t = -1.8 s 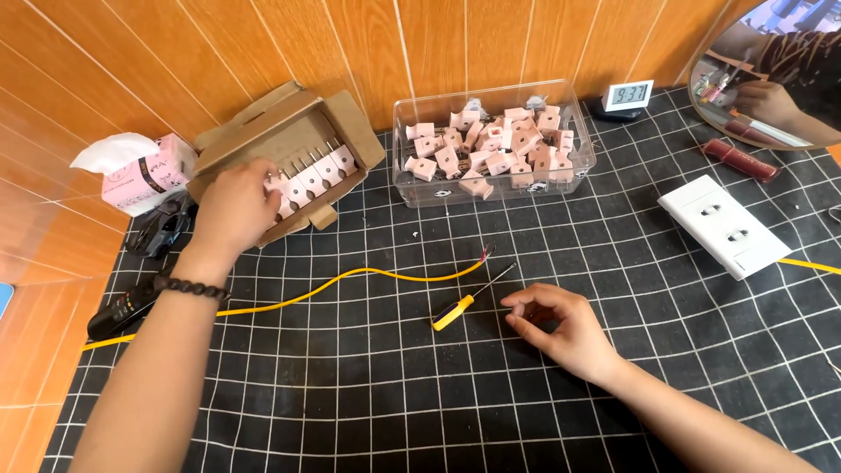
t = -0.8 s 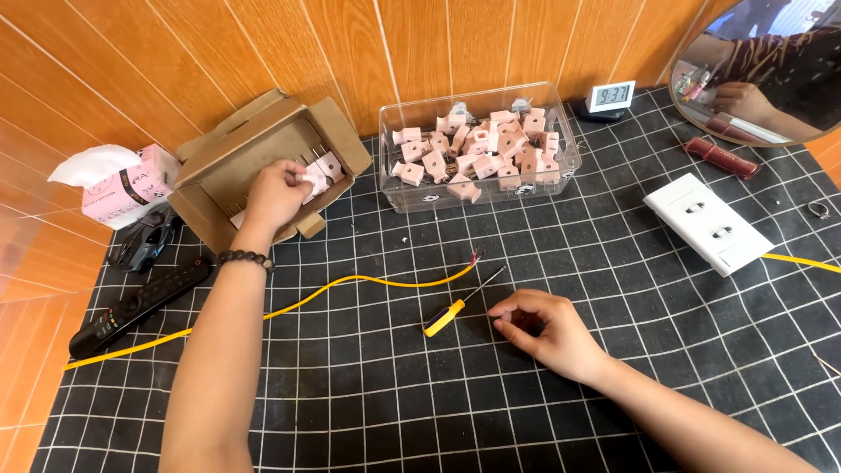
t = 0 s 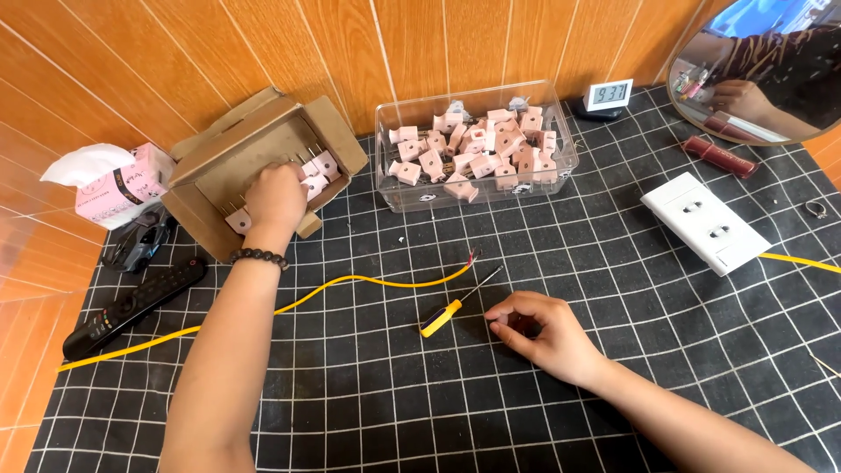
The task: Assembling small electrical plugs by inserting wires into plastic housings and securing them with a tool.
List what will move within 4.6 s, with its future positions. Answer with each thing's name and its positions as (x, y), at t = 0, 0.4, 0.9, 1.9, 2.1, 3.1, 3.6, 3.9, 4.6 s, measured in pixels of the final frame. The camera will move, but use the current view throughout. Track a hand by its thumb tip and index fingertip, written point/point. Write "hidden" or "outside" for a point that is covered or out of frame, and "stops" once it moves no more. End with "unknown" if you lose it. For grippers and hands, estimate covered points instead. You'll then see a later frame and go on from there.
pink plug housing: (405, 171) (405, 171) (446, 206) (534, 281) (531, 281) (543, 265) (551, 280) (545, 265) (548, 262)
yellow-handled screwdriver: (452, 307) (452, 307) (452, 307) (453, 294) (453, 291) (469, 291) stops
left hand: (304, 189)/(303, 181) (352, 154)/(352, 152) (414, 164)/(412, 168) (456, 328)/(474, 293) (443, 303)/(459, 279) (461, 300)/(466, 289) (465, 306)/(469, 296) (465, 303)/(470, 295) (470, 306)/(474, 290)
right hand: (494, 327)/(486, 319) (495, 325)/(487, 317) (497, 324)/(490, 318) (538, 270)/(515, 270) (530, 270)/(516, 266) (559, 269)/(531, 261) (533, 299)/(533, 275) (546, 278)/(528, 265) (545, 286)/(551, 262)

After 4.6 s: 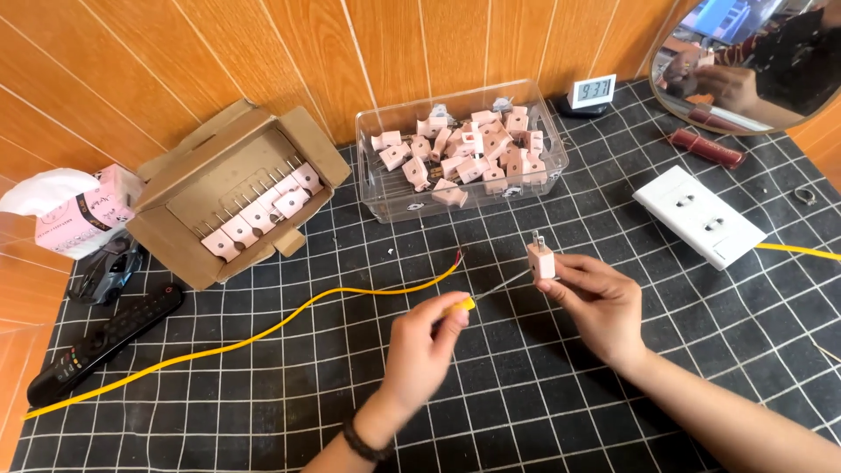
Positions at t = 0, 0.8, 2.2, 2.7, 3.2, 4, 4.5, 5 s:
pink plug housing: (541, 261) (535, 267) (530, 271) stops
yellow-handled screwdriver: (467, 304) (460, 304) (454, 301) (449, 302) (454, 305) stops
left hand: (465, 313)/(468, 295) (462, 317)/(461, 291) (454, 309)/(458, 293) (445, 305)/(446, 283) (449, 305)/(455, 292) (458, 316)/(459, 290) (456, 317)/(460, 292) (453, 309)/(454, 287)
right hand: (541, 287)/(545, 262) (537, 292)/(542, 270) (534, 294)/(538, 282) (529, 300)/(535, 288) (529, 302)/(527, 256) stops

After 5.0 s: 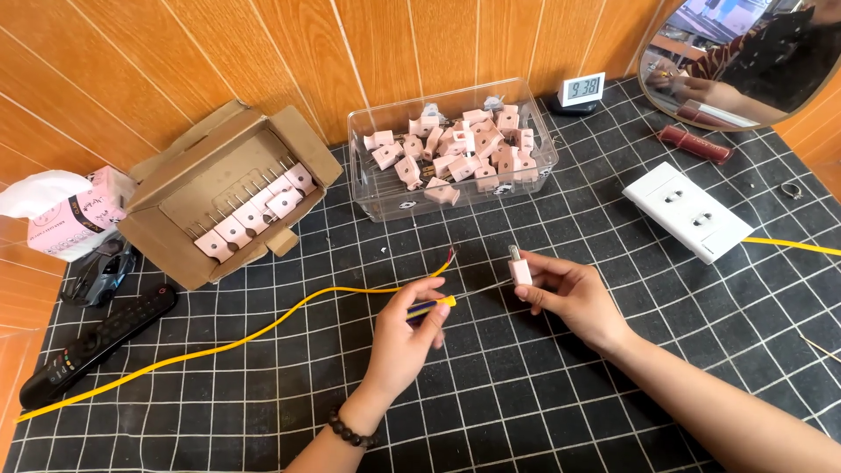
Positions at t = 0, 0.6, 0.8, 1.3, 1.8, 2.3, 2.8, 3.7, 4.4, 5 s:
pink plug housing: (520, 272) (523, 268) (525, 270) (534, 283) (530, 276) (541, 284) (533, 269) (569, 219) stops
small metal plug prong: hidden hidden hidden hidden hidden (546, 258) (548, 254) (515, 282) stops
left hand: (444, 305)/(445, 283) (440, 301)/(452, 298) (435, 298)/(452, 298) (438, 300)/(455, 302) (437, 300)/(454, 302) (436, 300)/(453, 301) (436, 299)/(450, 298) (437, 300)/(450, 298) (435, 302)/(450, 300) (440, 305)/(453, 307)
right hand: (519, 294)/(514, 253) (522, 289)/(517, 254) (522, 285)/(521, 258) (524, 293)/(534, 270) (534, 268)/(519, 264) (537, 288)/(514, 264) (536, 280)/(522, 239) (573, 226)/(575, 210) (541, 266)/(518, 244) (534, 273)/(521, 263)

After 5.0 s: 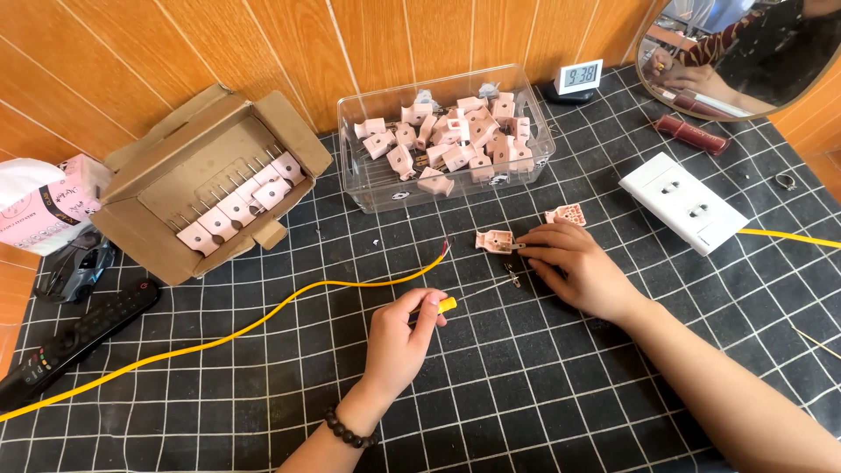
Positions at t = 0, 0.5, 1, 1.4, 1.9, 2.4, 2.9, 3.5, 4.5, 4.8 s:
small metal plug prong: (511, 275) (511, 275) (511, 275) (511, 275) (512, 280) (513, 286) (511, 289) (508, 310) (512, 280) (522, 271)
small metal plug prong: (513, 246) (521, 274) (526, 272) hidden hidden hidden hidden (530, 263) hidden hidden
right hand: (531, 266)/(518, 255) (525, 283)/(519, 275) (525, 271)/(524, 261) (525, 276)/(504, 263) (521, 293)/(507, 288) (520, 293)/(519, 286) (518, 293)/(518, 287) (515, 319)/(507, 314) (524, 292)/(513, 283) (528, 283)/(510, 267)

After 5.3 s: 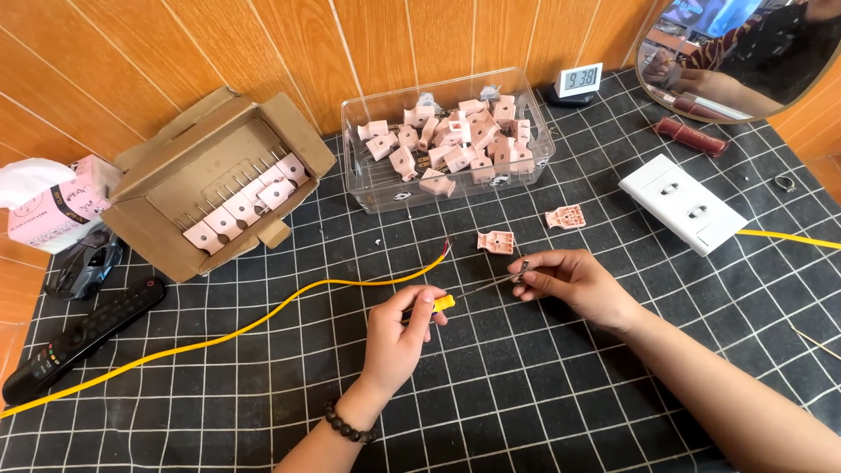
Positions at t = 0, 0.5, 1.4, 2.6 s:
left hand: (430, 297)/(447, 297) (430, 297)/(446, 295) (448, 307)/(455, 291) (436, 291)/(453, 300)
right hand: (527, 278)/(508, 269) (523, 280)/(510, 271) (538, 270)/(530, 268) (524, 284)/(526, 275)

